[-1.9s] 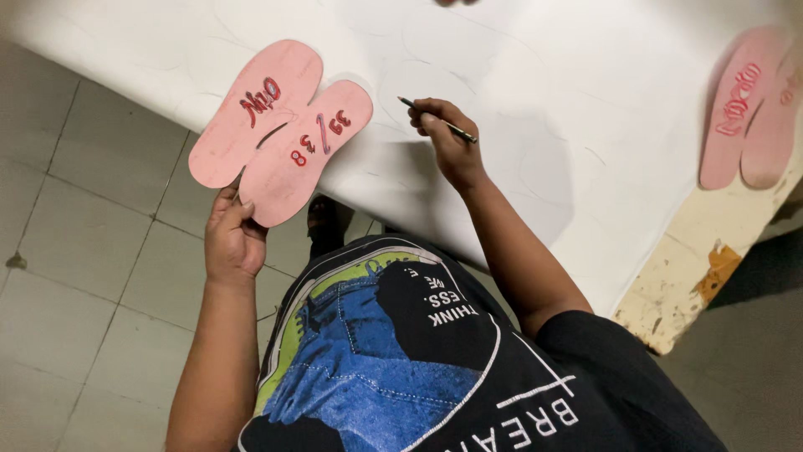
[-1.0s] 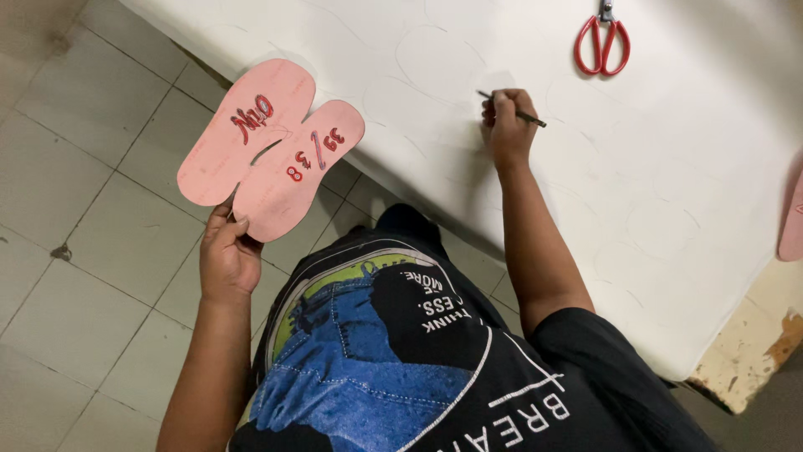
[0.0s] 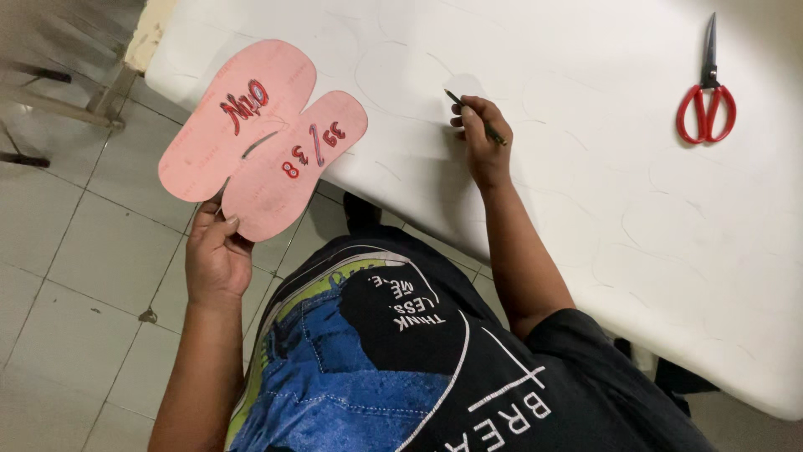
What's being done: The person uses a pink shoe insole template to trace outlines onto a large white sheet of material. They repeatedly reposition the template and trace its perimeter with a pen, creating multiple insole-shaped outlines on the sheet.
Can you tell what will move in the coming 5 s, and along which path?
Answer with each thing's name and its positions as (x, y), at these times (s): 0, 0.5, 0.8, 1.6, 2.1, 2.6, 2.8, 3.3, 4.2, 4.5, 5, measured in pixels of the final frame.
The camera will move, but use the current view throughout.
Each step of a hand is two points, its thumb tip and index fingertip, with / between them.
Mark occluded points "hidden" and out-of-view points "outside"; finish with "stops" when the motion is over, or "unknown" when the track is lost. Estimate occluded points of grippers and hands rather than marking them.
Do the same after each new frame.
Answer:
pink double insole template marked 39/38: (262, 138) (238, 82) (207, 34) (181, 49) (147, 53) (165, 23) (218, 14) outside stops
black pen: (476, 118) (469, 141) (498, 86) (377, 4) (368, 47) (365, 85) (393, 122) (434, 187) (436, 88) (445, 70) (440, 81)
large white sheet: (527, 151) (527, 151) (527, 151) (527, 151) (527, 151) (527, 151) (527, 151) (527, 151) (463, 141) (472, 139) (511, 118)
left hand: (234, 221)/(226, 187) (206, 170)/(203, 134) (172, 124)/(174, 88) (158, 139)/(161, 105) (143, 148)/(145, 117) (148, 116)/(154, 84) (180, 90)/(188, 60) (283, 118)/(299, 113) (245, 132)/(256, 131) (236, 121)/(248, 115) (245, 115)/(245, 108)
right hand: (471, 113)/(467, 102) (466, 126)/(458, 126) (493, 78)/(495, 67) outside (361, 37)/(355, 39) (364, 74)/(355, 84) (400, 97)/(384, 106) (429, 179)/(449, 163) (413, 105)/(456, 92) (421, 87)/(474, 61) (418, 100)/(478, 58)

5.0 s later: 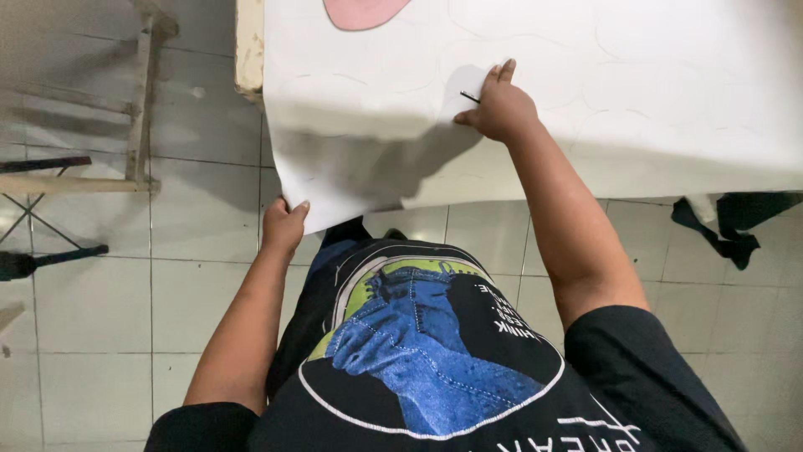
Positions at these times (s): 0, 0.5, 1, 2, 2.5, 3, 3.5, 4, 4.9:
pink double insole template marked 39/38: (364, 8) (364, 8) (364, 8) outside outside outside outside outside outside
black pen: (473, 98) (480, 124) (508, 90) outside outside outside outside outside outside
large white sheet: (527, 94) (564, 50) (556, 29) stops
left hand: (308, 198)/(300, 190) (332, 122)/(336, 98) (332, 97)/(336, 69) outside outside outside outside outside outside
right hand: (459, 123)/(502, 64) (464, 142)/(508, 89) (486, 99)/(509, 95) outside outside outside outside outside outside

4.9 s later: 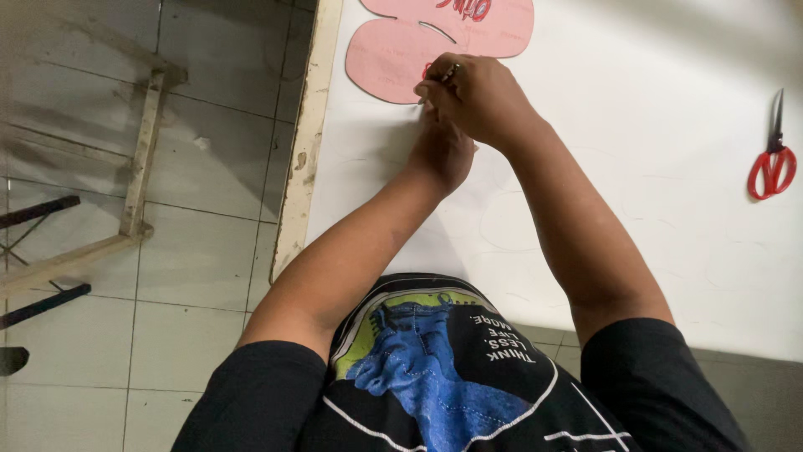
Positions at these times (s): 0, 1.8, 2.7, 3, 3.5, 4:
pink double insole template marked 39/38: (438, 34) (437, 22) (439, 23) (440, 20) (446, 16) (445, 12)
black pen: (442, 79) outside (542, 107) (493, 103) (510, 64) (468, 17)
left hand: (476, 145)/(467, 95) (464, 142)/(457, 96) (460, 106)/(450, 94) (445, 22)/(450, 70) (440, 80)/(450, 70) (433, 93)/(450, 78)
right hand: (423, 88)/(433, 81) outside (531, 99)/(536, 104) (476, 94)/(485, 98) (494, 46)/(490, 57) (460, 4)/(460, 16)

